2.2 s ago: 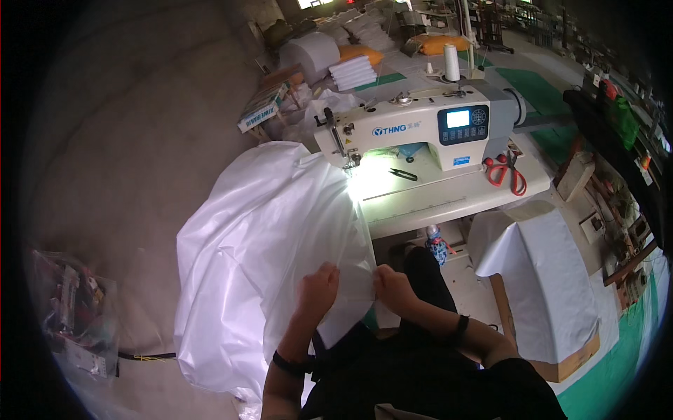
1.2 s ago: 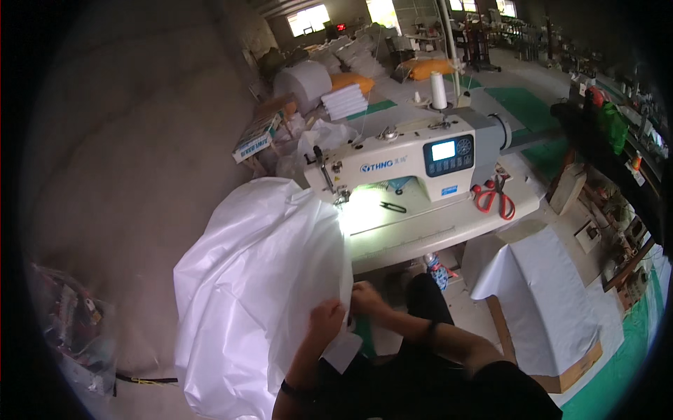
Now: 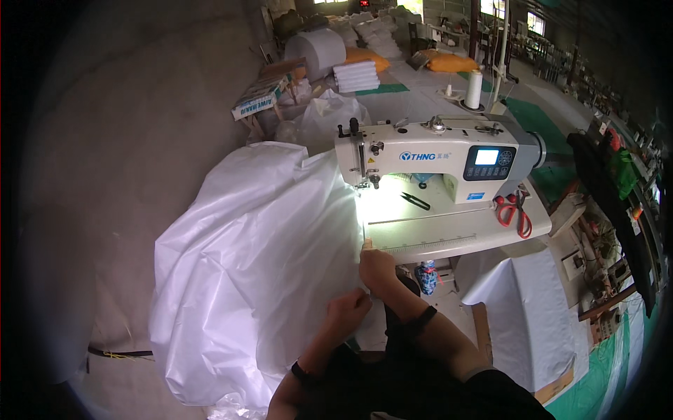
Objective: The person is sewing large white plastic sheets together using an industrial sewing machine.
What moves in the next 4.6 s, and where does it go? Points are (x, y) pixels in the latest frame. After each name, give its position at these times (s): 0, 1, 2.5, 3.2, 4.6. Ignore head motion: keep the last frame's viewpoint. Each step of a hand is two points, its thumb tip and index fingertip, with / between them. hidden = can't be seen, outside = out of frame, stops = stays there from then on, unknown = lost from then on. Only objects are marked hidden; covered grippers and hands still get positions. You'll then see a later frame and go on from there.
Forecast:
white sewn plastic bag: (254, 262) (266, 228) (263, 245) (261, 256) (272, 254)
left hand: (367, 299)/(363, 298) (255, 226)/(249, 212) (281, 257)/(273, 246) (300, 344)/(297, 337) (353, 295)/(348, 296)
right hand: (367, 257)/(372, 242) (362, 221)/(367, 221) (357, 324)/(355, 333) (369, 309)/(368, 308) (356, 298)/(359, 294)

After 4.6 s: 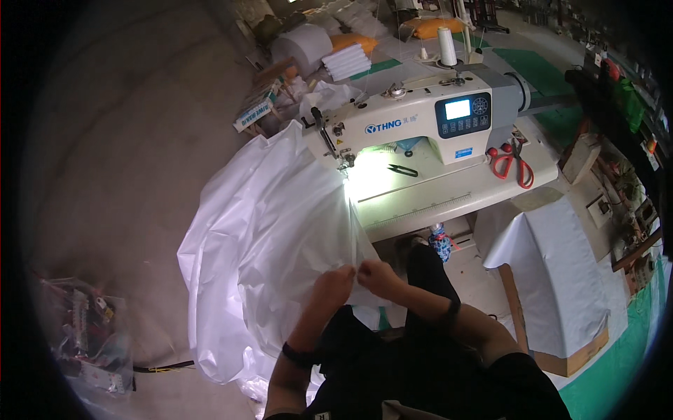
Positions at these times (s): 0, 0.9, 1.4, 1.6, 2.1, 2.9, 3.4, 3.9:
white sewn plastic bag: (271, 247) (267, 258) (262, 254) (264, 250) (258, 236) (260, 242) stops
left hand: (352, 273)/(349, 275) (372, 284)/(369, 284) (364, 283)/(360, 286) (305, 262)/(298, 257) (290, 222)/(277, 212) (339, 253)/(330, 244) (316, 255)/(311, 251) (338, 247)/(337, 241)
right hand: (357, 276)/(360, 271) (360, 211)/(367, 206) (364, 234)/(369, 214) (364, 234)/(368, 214) (357, 210)/(361, 205) (334, 271)/(331, 263) (354, 260)/(349, 252) (327, 264)/(322, 258)

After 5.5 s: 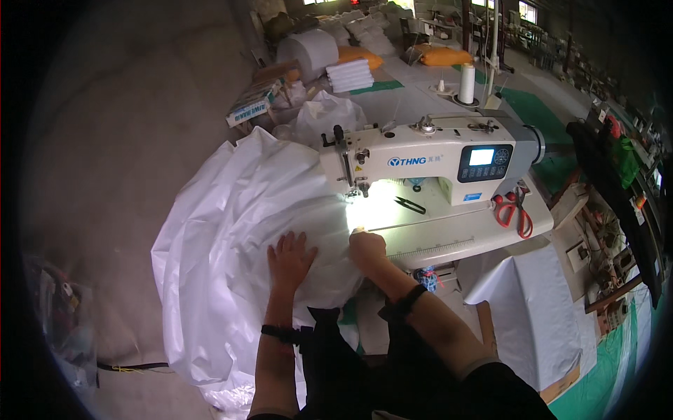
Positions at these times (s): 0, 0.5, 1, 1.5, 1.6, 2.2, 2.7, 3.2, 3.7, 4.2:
white sewn plastic bag: (252, 254) (247, 258) (244, 261) (244, 262) (245, 264) (241, 262) (245, 258) (242, 293) (222, 334) (152, 124)
black thread snips: (411, 205) (411, 205) (411, 205) (405, 202) (403, 204) (351, 217) (352, 214) (357, 230) stops
left hand: (315, 253)/(302, 237) (313, 228)/(299, 212) (336, 240)/(327, 223) (337, 221)/(328, 207) (335, 215)/(326, 203) (307, 222)/(305, 220) (286, 246)/(289, 246) (232, 376)/(232, 377) (200, 308)/(192, 303) (256, 162)/(256, 147)
right hand: (359, 243)/(362, 239) (359, 231)/(359, 230) (357, 232)/(361, 231) (414, 211)/(415, 204) (413, 213)/(414, 207) (357, 229)/(358, 219) (353, 225)/(358, 214) (265, 304)/(263, 279) (311, 323)/(301, 314) (420, 319)/(415, 306)

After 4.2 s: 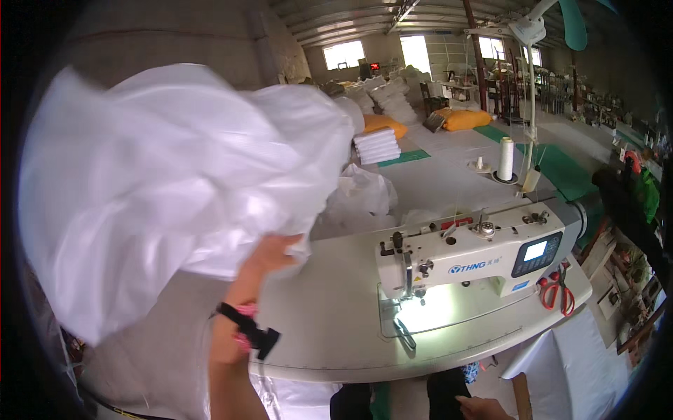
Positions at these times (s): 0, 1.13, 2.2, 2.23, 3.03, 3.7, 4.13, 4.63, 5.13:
white sewn plastic bag: (179, 184) (371, 186) stops
black thread snips: (405, 334) (405, 334) (405, 334) (405, 334) (405, 334) (405, 334) (405, 334) (413, 329) (479, 304)
white woven plastic sheet: (305, 401) (305, 401) outside outside outside hidden outside outside outside
left hand: (297, 258)/(297, 241) (324, 404)/(312, 402) (268, 398)/(267, 399) (265, 400)/(266, 401) outside (172, 415)/(168, 408) (115, 359)/(112, 359) (374, 375)/(361, 354) (335, 395)/(333, 398)
right hand: (466, 409)/(461, 398) (416, 328)/(418, 317) (418, 327)/(419, 319) (417, 327)/(416, 316) outside outside (539, 355)/(539, 356) (423, 336)/(432, 329) (424, 395)/(428, 376)

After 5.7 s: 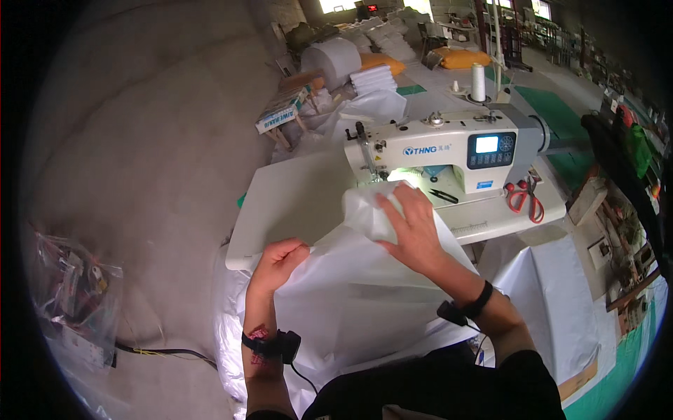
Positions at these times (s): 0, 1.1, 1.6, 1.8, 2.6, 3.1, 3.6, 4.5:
white woven plastic sheet: (357, 294) (335, 303) (379, 296) (373, 306) (381, 266) (395, 271) (369, 276) (342, 278)
left hand: (304, 247)/(302, 254) (180, 277)/(190, 280) (361, 275)/(344, 244) (323, 258)/(318, 251) (310, 226)/(301, 208) (295, 233)/(287, 221) (303, 231)/(294, 218) (451, 288)/(447, 290)
right hand: (383, 236)/(387, 212) (426, 213)/(416, 208) (473, 246)/(473, 246) (467, 274)/(465, 270) (543, 253)/(548, 259) (531, 248)/(536, 244) (490, 253)/(496, 251) (479, 265)/(478, 268)

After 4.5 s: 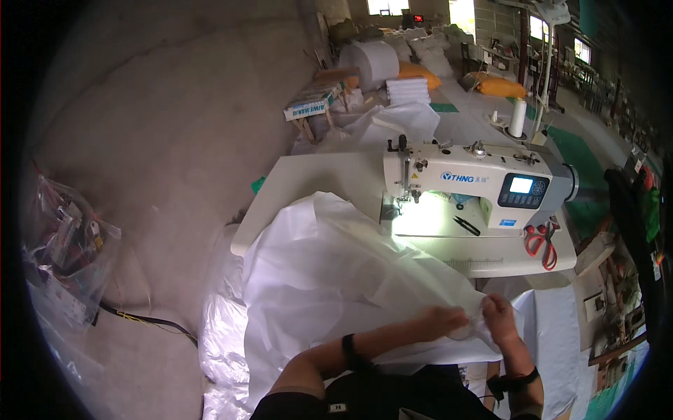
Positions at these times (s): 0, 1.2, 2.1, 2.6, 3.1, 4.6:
white woven plastic sheet: (352, 289) (356, 296) (336, 300) (332, 291) (335, 297) (375, 311)
translucent plastic liner: (224, 331) (224, 331) (216, 322) (219, 319) (178, 290) (341, 279)
left hand: (458, 319)/(454, 320) (304, 243)/(299, 228) (259, 302)/(257, 302) (247, 297)/(249, 297) (190, 220)/(196, 220) (325, 246)/(311, 229)
right hand: (489, 301)/(486, 304) (367, 254)/(374, 235) (316, 219)/(323, 199) (316, 219)/(322, 199) (315, 217)/(322, 199) (524, 363)/(525, 361)

